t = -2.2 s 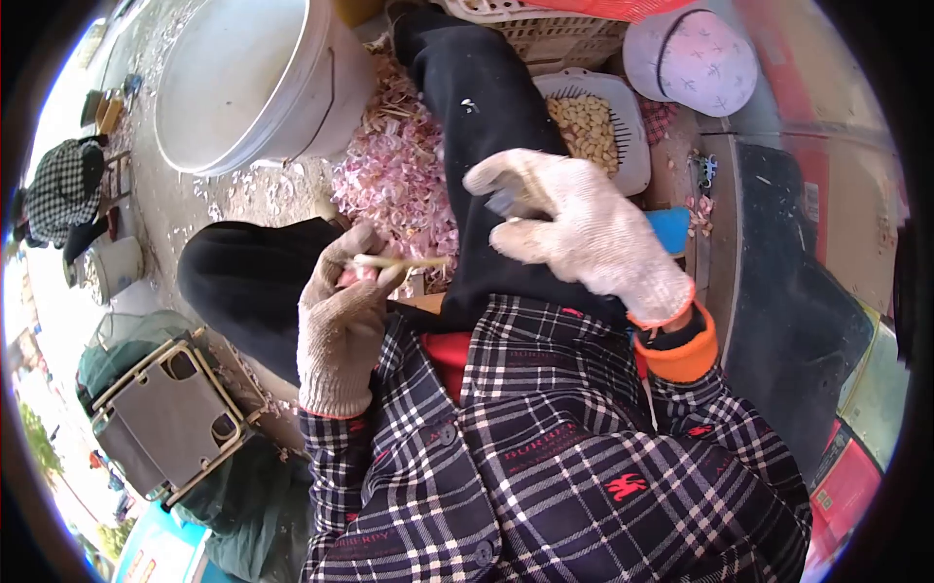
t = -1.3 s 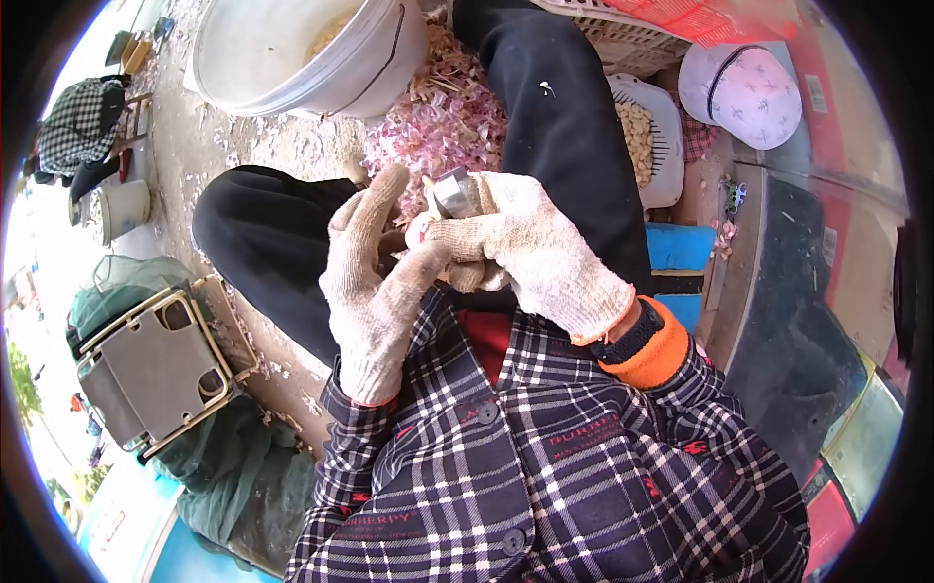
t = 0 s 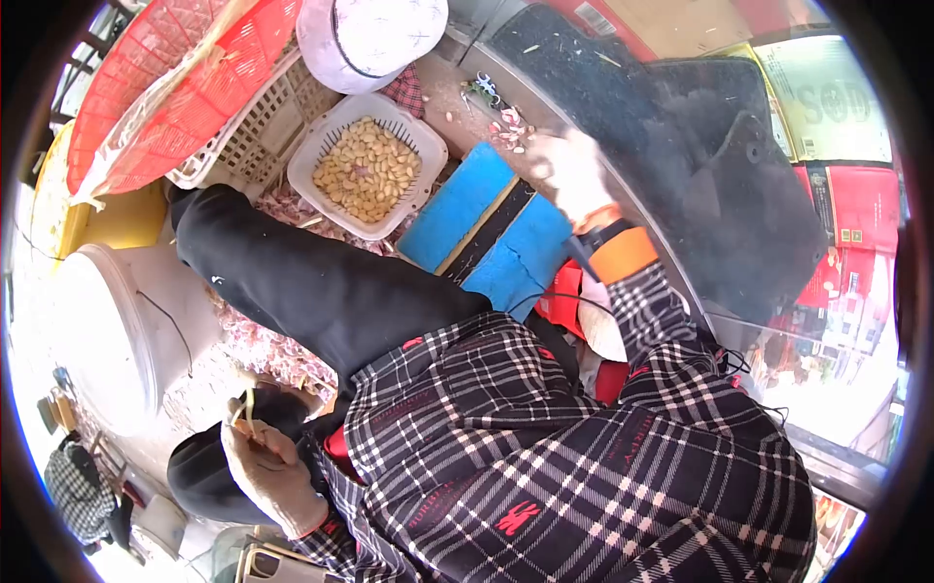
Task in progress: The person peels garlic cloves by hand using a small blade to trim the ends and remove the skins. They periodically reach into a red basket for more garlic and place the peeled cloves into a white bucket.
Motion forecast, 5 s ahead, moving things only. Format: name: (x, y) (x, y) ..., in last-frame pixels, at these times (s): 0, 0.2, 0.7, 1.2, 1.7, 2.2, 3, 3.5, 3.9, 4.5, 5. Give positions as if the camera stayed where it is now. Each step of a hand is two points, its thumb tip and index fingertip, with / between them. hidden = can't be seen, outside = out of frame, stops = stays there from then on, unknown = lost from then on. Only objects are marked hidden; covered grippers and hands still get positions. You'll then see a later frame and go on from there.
small metal blade: hidden hidden hidden hidden (224, 431) (229, 444) (239, 466) (248, 461) (230, 445) (250, 453) (245, 449)
pink-skinned garlic clove: (245, 423) (242, 422) (236, 434) (230, 445) (224, 456) (245, 453) (243, 457) (232, 459) (236, 458) (256, 456) (244, 456)
left hand: (227, 427)/(234, 405) (227, 427)/(237, 421) (226, 443)/(231, 428) (228, 432)/(228, 422) (203, 457)/(216, 440) (222, 446)/(236, 436) (225, 457)/(231, 436) (216, 467)/(220, 444) (245, 455)/(222, 443) (271, 460)/(235, 439) (243, 460)/(241, 441)
right hand: (539, 139)/(536, 135) (272, 327)/(290, 323) (235, 437)/(241, 430) (252, 420)/(255, 418) (230, 445)/(231, 423) (253, 455)/(246, 449) (240, 474)/(256, 468) (248, 466)/(264, 464) (237, 458)/(236, 437) (256, 456)/(252, 441) (246, 463)/(263, 457)

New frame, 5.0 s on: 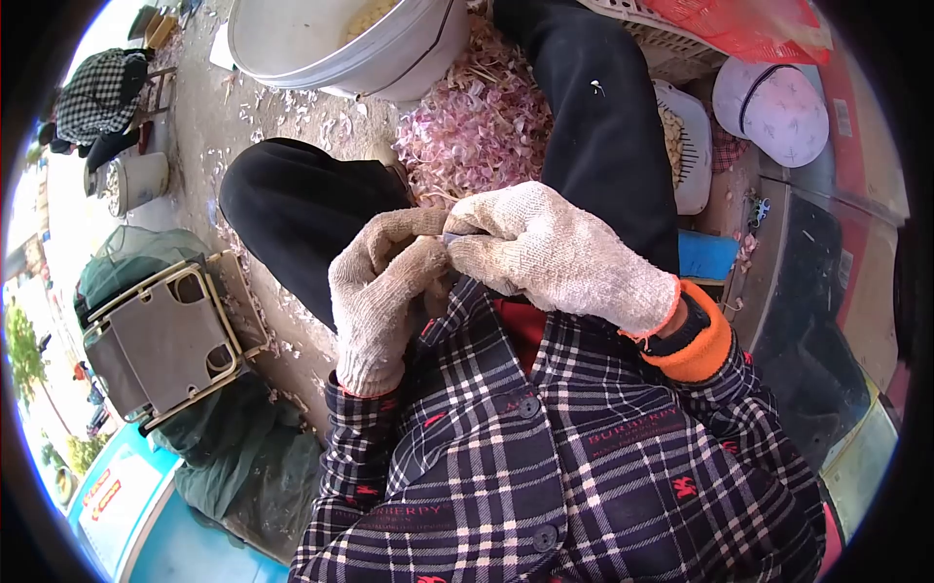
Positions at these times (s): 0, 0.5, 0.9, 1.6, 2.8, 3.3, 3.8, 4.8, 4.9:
small metal blade: (458, 236) (481, 199) (462, 194) (457, 205) (432, 242) (436, 252) (440, 252) (481, 195) (477, 183)
pink-skinned garlic clove: (429, 236) (422, 222) (426, 229) (431, 239) (402, 236) (410, 240) (417, 244) (413, 236) (412, 234)
left hand: (440, 243)/(442, 219) (403, 222)/(412, 191) (407, 226)/(419, 202) (411, 222)/(438, 213) (369, 213)/(418, 207) (392, 227)/(425, 225) (394, 218)/(437, 218) (367, 211)/(439, 207) (373, 210)/(438, 207)
right hand: (454, 253)/(460, 261) (459, 222)/(483, 236) (436, 234)/(454, 230) (445, 245)/(453, 241) (438, 259)/(453, 230) (442, 269)/(450, 241) (448, 263)/(457, 233) (464, 218)/(489, 243) (463, 204)/(468, 224)

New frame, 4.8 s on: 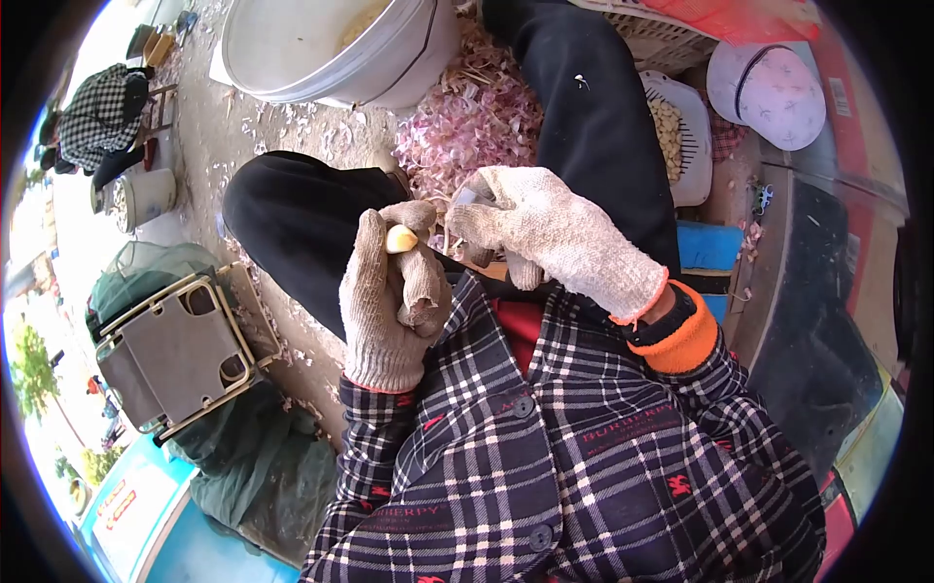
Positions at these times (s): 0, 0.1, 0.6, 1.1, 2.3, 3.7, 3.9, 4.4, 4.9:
small metal blade: (467, 195) (461, 184) (435, 246) (441, 252) (717, 124) hidden hidden hidden outside
pink-skinned garlic clove: (401, 239) (402, 238) (410, 241) (422, 250) hidden hidden hidden hidden hidden
red plastic mesh basket: (724, 16) (724, 16) (724, 16) (724, 16) (724, 16) hidden hidden outside hidden
left hand: (356, 217)/(425, 209) (363, 216)/(425, 210) (383, 218)/(427, 216) (398, 219)/(434, 223) (442, 150)/(458, 142) outside outside (609, 6)/outside (605, 0)/outside
right hand: (450, 219)/(479, 243) (447, 205)/(455, 225) (459, 268)/(459, 235) (467, 278)/(458, 246) (705, 133)/(710, 131) unknown

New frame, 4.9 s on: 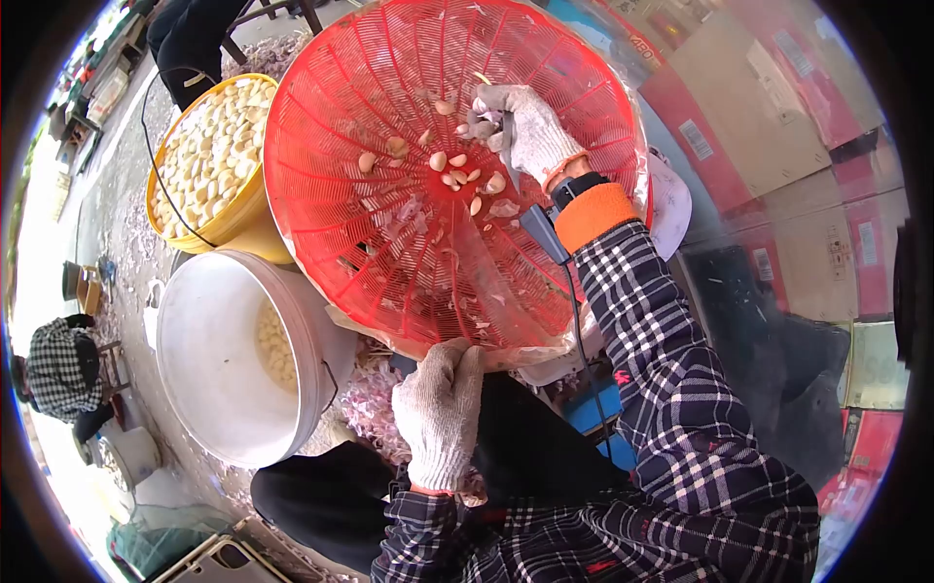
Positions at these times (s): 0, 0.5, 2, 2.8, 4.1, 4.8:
small metal blade: (505, 125) hidden (427, 501) (433, 505) (445, 508) (444, 493)
red plastic mesh basket: (455, 178) (466, 175) (537, 327) stops
pink garlic clove with stalk: (479, 127) hidden (399, 472) (411, 495) (425, 510) (421, 490)
left hand: (472, 354)/(462, 350) (475, 350)/(464, 344) (405, 525)/(415, 498) (396, 534)/(392, 501) (406, 531)/(422, 517) (419, 530)/(409, 503)
right hand: (480, 86)/(475, 100) (506, 148)/(513, 138) (426, 520)/(408, 499) (414, 522)/(415, 520) (422, 522)/(421, 522) (425, 503)/(421, 508)

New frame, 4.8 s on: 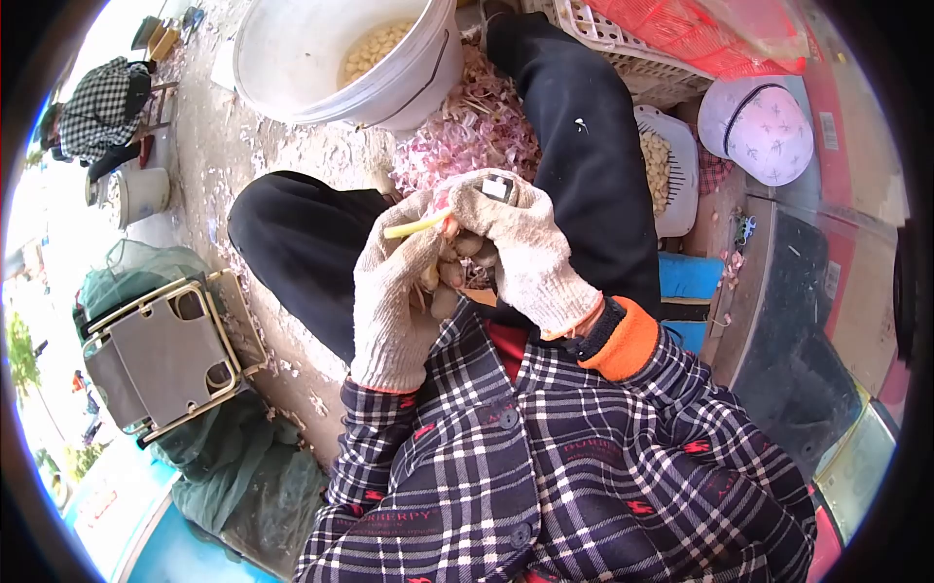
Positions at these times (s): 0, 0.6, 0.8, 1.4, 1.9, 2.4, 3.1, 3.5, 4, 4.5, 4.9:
small metal blade: (496, 188) (482, 208) (476, 209) (501, 193) (494, 201) (484, 174) (459, 257) (452, 280) (461, 261) (480, 240) (491, 202)
pink garlic clove with stalk: (444, 223) (436, 247) (443, 254) (445, 221) (442, 231) (419, 238) (428, 261) (432, 275) (443, 258) (427, 259) (426, 249)
large pale garlic clove: (429, 277) (431, 282) (431, 284) (433, 288) (436, 292) (409, 300) (401, 309) (403, 314) (425, 302) (406, 310) (412, 304)
left hand: (425, 234)/(431, 201) (431, 246)/(426, 242) (430, 261)/(420, 241) (444, 233)/(439, 217) (440, 237)/(445, 229) (394, 235)/(414, 241) (402, 245)/(428, 243) (417, 248)/(428, 260) (431, 238)/(448, 233) (405, 244)/(438, 237) (406, 234)/(417, 226)
right hand: (462, 189)/(450, 199) (449, 218)/(440, 230) (449, 225)/(447, 230) (461, 195)/(455, 203) (463, 205)/(457, 216) (474, 189)/(480, 173) (466, 279)/(470, 241) (461, 290)/(456, 265) (463, 270)/(469, 251) (483, 246)/(482, 237) (473, 231)/(483, 211)

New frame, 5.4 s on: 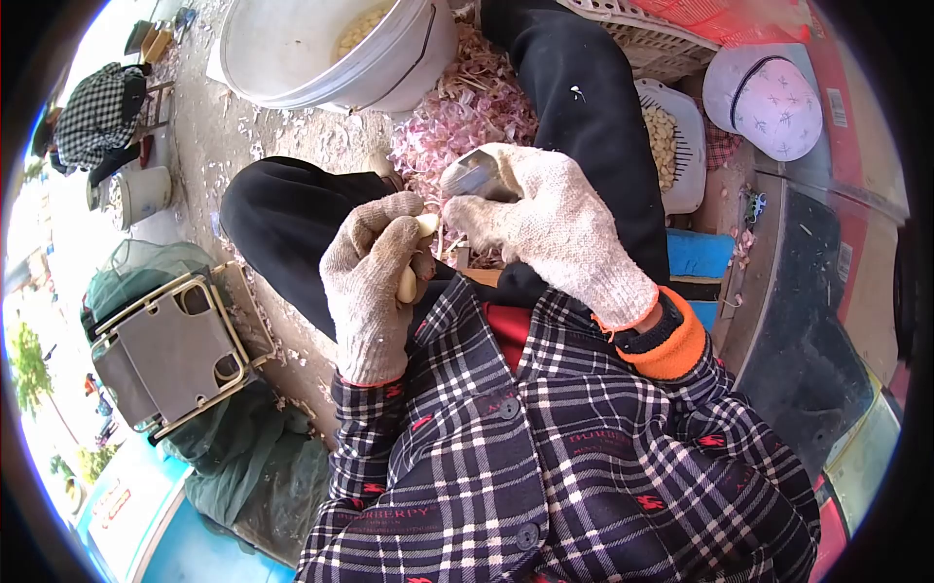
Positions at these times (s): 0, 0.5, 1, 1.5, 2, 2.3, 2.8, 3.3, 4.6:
small metal blade: (470, 175) (480, 185) (485, 182) (494, 171) (461, 233) (462, 255) (473, 226) (464, 234) (487, 177)
pink garlic clove with stalk: (426, 224) (428, 222) (428, 232) (415, 224) (433, 237) (438, 252) (448, 231) (443, 230) hidden
large pale garlic clove: (406, 284) (418, 293) (415, 299) (411, 300) (411, 303) (406, 309) (433, 299) (426, 302) (446, 292)
left hand: (407, 215)/(411, 204) (420, 224)/(411, 193) (409, 227)/(430, 210) (409, 231)/(421, 198) (419, 229)/(429, 212) (427, 245)/(435, 229) (430, 224)/(449, 206) (429, 226)/(447, 210) (452, 208)/(463, 191)
right hand: (456, 208)/(457, 194) (432, 225)/(433, 205) (447, 216)/(451, 219) (469, 198)/(480, 186) (461, 257)/(469, 219) (463, 268)/(466, 241) (471, 239)/(475, 233) (466, 242)/(470, 231) (469, 214)/(470, 205)

